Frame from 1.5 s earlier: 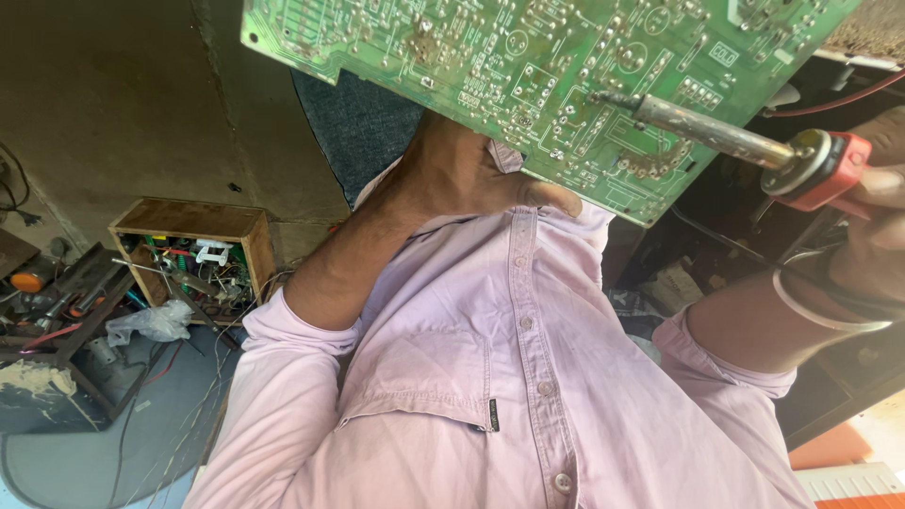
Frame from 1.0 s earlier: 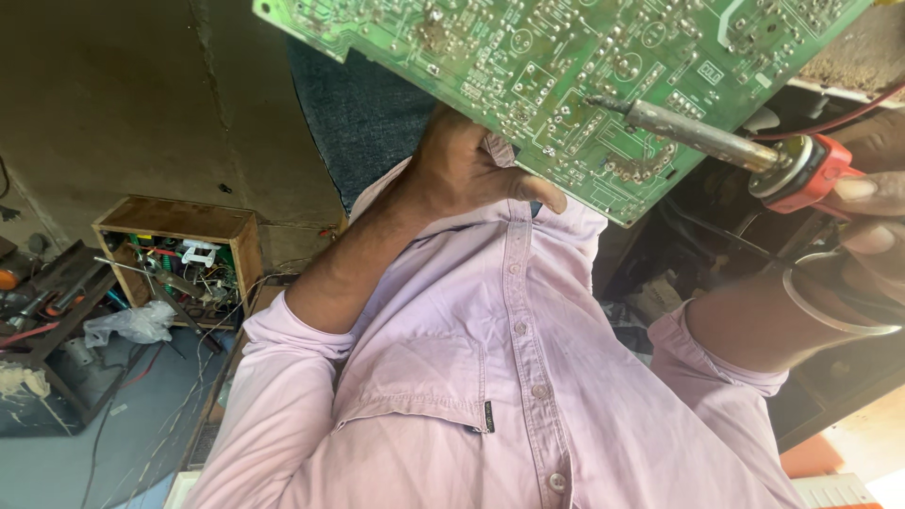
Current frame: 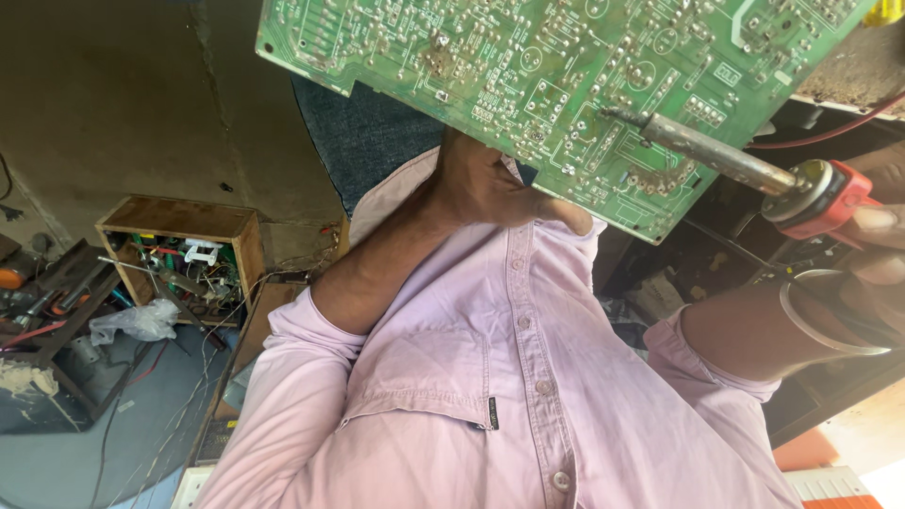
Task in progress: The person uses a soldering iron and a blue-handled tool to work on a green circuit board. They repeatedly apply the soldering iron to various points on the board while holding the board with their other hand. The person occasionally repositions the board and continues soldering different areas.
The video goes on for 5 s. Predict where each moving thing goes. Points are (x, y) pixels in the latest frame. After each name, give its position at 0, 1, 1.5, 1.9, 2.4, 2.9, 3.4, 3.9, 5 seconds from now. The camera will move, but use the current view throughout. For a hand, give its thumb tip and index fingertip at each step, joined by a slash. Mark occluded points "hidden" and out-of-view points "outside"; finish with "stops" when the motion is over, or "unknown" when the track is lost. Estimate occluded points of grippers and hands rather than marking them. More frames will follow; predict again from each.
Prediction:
green circuit board: (580, 73) (566, 52) (567, 51) (565, 48) (562, 50) (559, 57) (549, 53) (544, 49) (567, 47)
red-handled soldering iron: (820, 199) (775, 223) (779, 225) (814, 194) (804, 208) (768, 243) (733, 258) (753, 234) (815, 222)
left hand: (574, 234)/(569, 148) (558, 141)/(564, 99) (554, 137)/(564, 102) (551, 135)/(561, 103) (554, 139)/(563, 107) (550, 143)/(556, 112) (555, 141)/(551, 120) (547, 127)/(552, 103) (565, 122)/(564, 103)
right hand: (854, 258)/(846, 213) (823, 284)/(818, 236) (820, 285)/(818, 237) (853, 271)/(844, 213) (827, 283)/(834, 229) (765, 280)/(751, 246) (755, 269)/(764, 221) (748, 276)/(727, 251) (816, 252)/(796, 227)

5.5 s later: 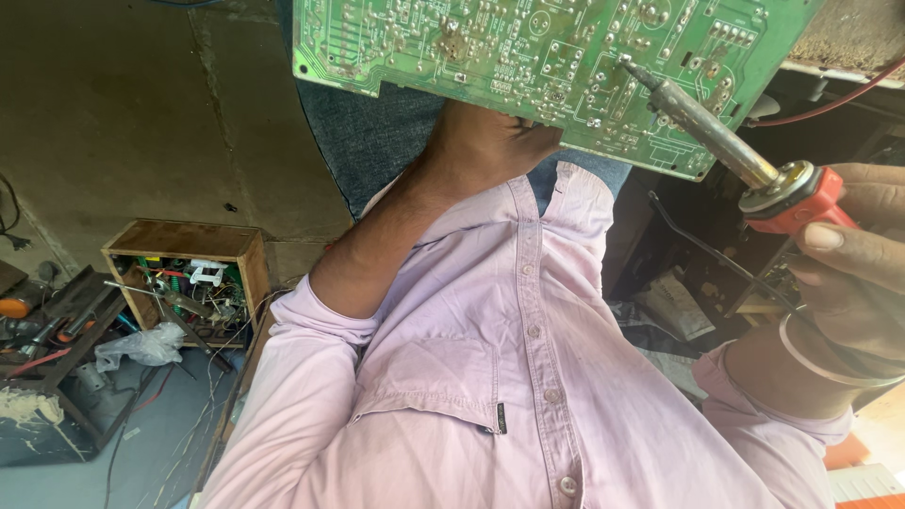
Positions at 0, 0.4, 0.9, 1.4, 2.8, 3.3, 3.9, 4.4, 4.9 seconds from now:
green circuit board: (559, 54) (541, 57) (538, 53) (544, 56) (551, 70) (547, 72) (450, 64) outside outside
red-handled soldering iron: (793, 199) (764, 218) (747, 213) (776, 204) (832, 119) (831, 135) (883, 110) outside outside
left hand: (570, 128)/(561, 111) (569, 131)/(557, 115) (567, 188)/(560, 110) (583, 194)/(570, 108) (569, 207)/(560, 127) (579, 207)/(565, 127) (575, 168)/(539, 113) (598, 154)/(570, 121) (585, 126)/(558, 104)
right hand: (774, 245)/(818, 218) (784, 242)/(784, 225) (740, 239)/(729, 208) (782, 250)/(793, 207) (898, 136)/(815, 109) outside/(843, 133) (904, 213)/(826, 190) outside/(882, 228) outside/(874, 236)

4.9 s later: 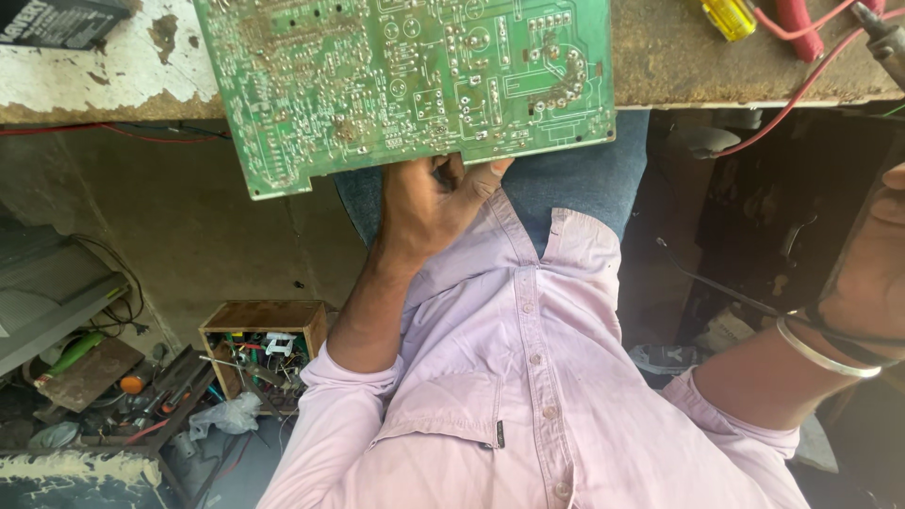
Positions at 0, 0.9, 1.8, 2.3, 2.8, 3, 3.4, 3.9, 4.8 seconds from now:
green circuit board: (410, 59) (358, 46) (429, 4) (428, 64) (442, 90) (440, 90) (372, 53) (367, 35) (447, 90)
red-handled soldering iron: (889, 49) hidden outside (785, 186) (691, 190) (682, 187) (657, 194) (720, 238) (688, 178)
left hand: (506, 163)/(489, 148) (484, 164)/(487, 141) (495, 156)/(498, 139) (473, 156)/(493, 136) (484, 161)/(500, 136) (486, 160)/(501, 137) (419, 191)/(426, 152) (409, 170)/(385, 145) (504, 171)/(496, 140)

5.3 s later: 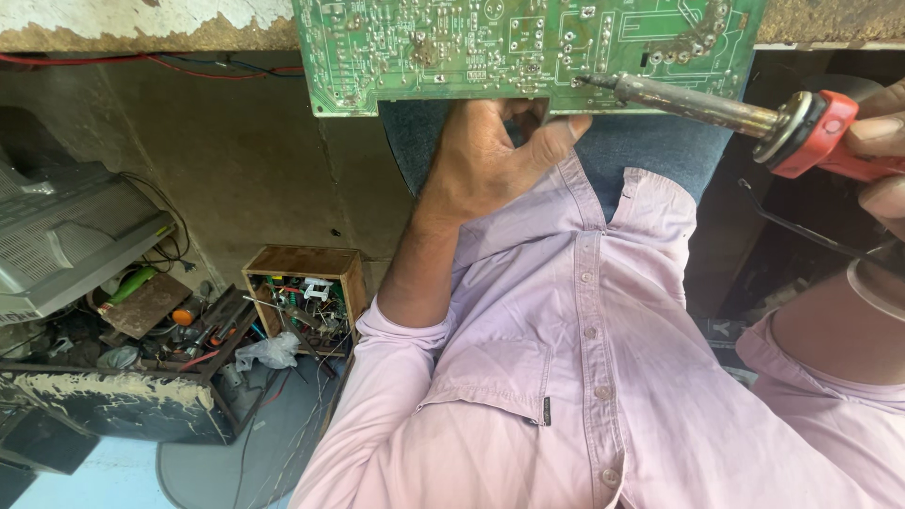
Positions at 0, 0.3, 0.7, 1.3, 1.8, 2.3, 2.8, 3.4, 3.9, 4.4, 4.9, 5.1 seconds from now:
green circuit board: (526, 40) (518, 39) (513, 40) (508, 40) (505, 40) (511, 22) (512, 23) (497, 19) (492, 21) (493, 11) (485, 8) (482, 5)
red-handled soldering iron: (813, 136) (807, 134) (811, 133) (800, 133) (793, 133) (790, 121) (781, 130) (788, 121) (774, 118) (779, 113) (773, 122) (774, 118)
left hand: (583, 130)/(577, 99) (586, 128)/(578, 94) (570, 133)/(576, 107) (549, 136)/(560, 164) (550, 131)/(576, 123) (561, 131)/(579, 97) (557, 142)/(542, 116) (563, 128)/(544, 71) (563, 127)/(547, 91) (564, 125)/(548, 89) (551, 122)/(544, 81) (549, 120)/(552, 95)
right hand: (846, 174)/(840, 132) (851, 177)/(851, 135) (865, 178)/(868, 145) (865, 186)/(859, 129) (861, 191)/(847, 132) (851, 189)/(843, 127) (838, 184)/(841, 120) (853, 181)/(842, 124) (829, 180)/(828, 118) (828, 173)/(840, 114) (813, 179)/(837, 108) (818, 180)/(836, 109)

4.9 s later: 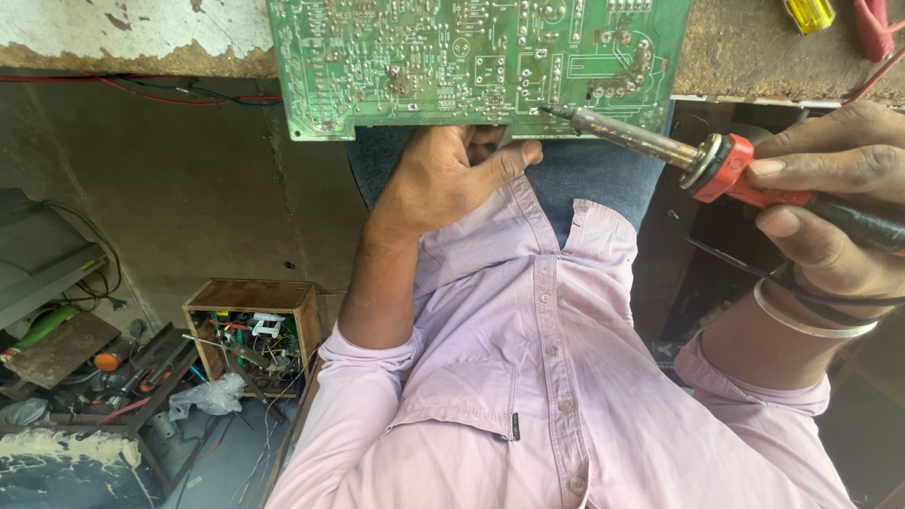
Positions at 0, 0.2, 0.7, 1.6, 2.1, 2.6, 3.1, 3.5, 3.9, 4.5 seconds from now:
green circuit board: (475, 54) (473, 51) (466, 58) (447, 12) (461, 7) outside outside (484, 42) (489, 62) (472, 70)
red-handled soldering iron: (721, 168) (722, 165) (716, 171) (755, 169) (742, 176) (713, 174) (706, 168) (714, 173) (724, 178) (792, 172)
left hand: (532, 158)/(526, 121) (530, 156)/(533, 134) (535, 161)/(522, 128) (508, 179)/(478, 123) (447, 144)/(503, 144) (457, 129)/(498, 157) (543, 189)/(474, 124) (539, 179)/(500, 132) (551, 175)/(504, 137) (546, 175)/(499, 136)
right hand: (755, 217)/(771, 160) (759, 218)/(770, 161) (758, 223)/(766, 166) (798, 226)/(775, 179) (795, 234)/(775, 186) (772, 230)/(749, 176) (749, 209)/(748, 158) (751, 218)/(754, 168) (759, 225)/(759, 182) (834, 237)/(823, 187)

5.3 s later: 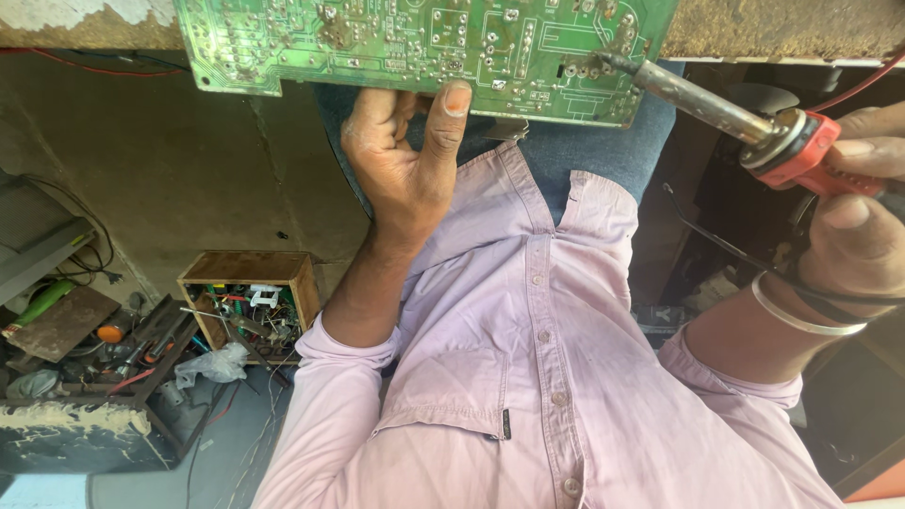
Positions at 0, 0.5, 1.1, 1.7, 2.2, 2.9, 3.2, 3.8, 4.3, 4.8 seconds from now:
green circuit board: (424, 40) (432, 43) (427, 40) (424, 40) (423, 12) outside outside (445, 18) (448, 27) (447, 32)
red-handled soldering iron: (796, 150) (795, 120) (828, 111) (833, 102) hidden hidden hidden (731, 97) stops
left hand: (462, 92)/(444, 67) (473, 95)/(454, 72) (473, 95)/(453, 70) (473, 94)/(450, 72) (470, 98)/(443, 80) (455, 106)/(433, 84) (471, 95)/(450, 78) (485, 90)/(474, 76) (486, 87)/(479, 78) (488, 86)/(482, 77)
right hand: (849, 211)/(842, 152) (820, 207)/(826, 136) (866, 192)/(850, 122) (875, 179)/(841, 111) outside unknown

